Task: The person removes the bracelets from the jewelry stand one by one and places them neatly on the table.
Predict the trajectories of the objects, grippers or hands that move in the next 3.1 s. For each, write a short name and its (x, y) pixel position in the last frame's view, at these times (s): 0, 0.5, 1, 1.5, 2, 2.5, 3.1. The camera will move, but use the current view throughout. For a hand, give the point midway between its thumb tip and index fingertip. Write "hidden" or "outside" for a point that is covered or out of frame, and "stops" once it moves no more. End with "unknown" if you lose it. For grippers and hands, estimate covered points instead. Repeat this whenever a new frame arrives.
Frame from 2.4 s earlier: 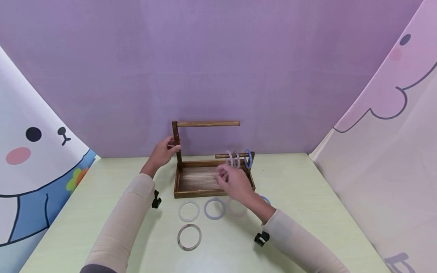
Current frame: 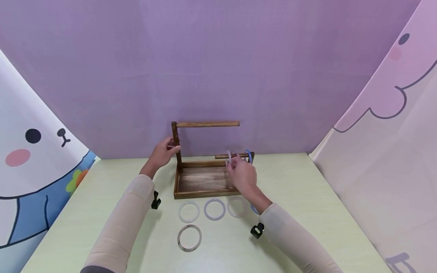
pale pink bracelet: hidden (229, 158) (228, 157) (225, 157) (220, 158) (215, 158) (211, 161)

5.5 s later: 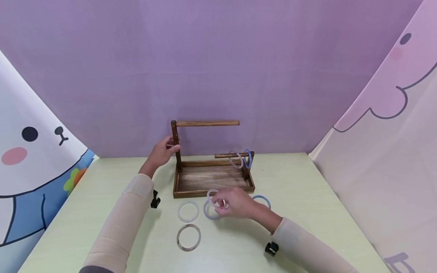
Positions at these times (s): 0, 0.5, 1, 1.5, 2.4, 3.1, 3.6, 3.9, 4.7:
pale pink bracelet: (216, 199) (216, 212) (217, 225) (217, 232) stops
right hand: (213, 207) (214, 223) (216, 234) (220, 241) (218, 247) (216, 244) (215, 227) (216, 216) (230, 186)

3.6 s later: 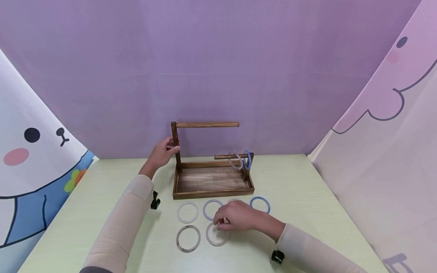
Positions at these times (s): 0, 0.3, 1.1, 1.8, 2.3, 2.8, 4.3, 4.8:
right hand: (215, 228) (216, 216) (230, 187) (239, 171) (241, 165) (239, 165) (229, 165) (233, 164)

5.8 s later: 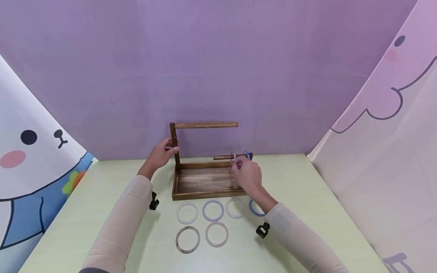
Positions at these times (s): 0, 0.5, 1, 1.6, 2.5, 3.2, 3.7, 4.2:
gray-brown bracelet: (234, 162) (234, 162) (232, 161) (225, 161) (217, 162) (214, 164) (213, 166) (216, 170)
right hand: (233, 164) (232, 163) (229, 163) (224, 163) (216, 165) (212, 167) (212, 172) (212, 175)

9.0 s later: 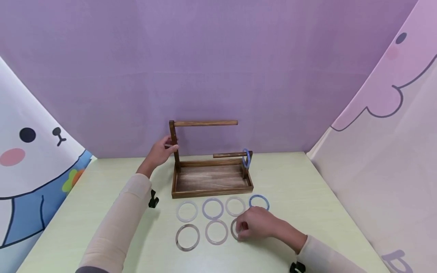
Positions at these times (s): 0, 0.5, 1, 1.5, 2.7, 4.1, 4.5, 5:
blue bracelet: (247, 159) (247, 159) (247, 159) (246, 158) (247, 156) (238, 155) (232, 156) (225, 157)
left hand: (176, 142) (177, 144) (178, 149) (178, 152) stops
right hand: (238, 235) (239, 199) (246, 173) (245, 165) (245, 161) (236, 160) (230, 160) (223, 161)

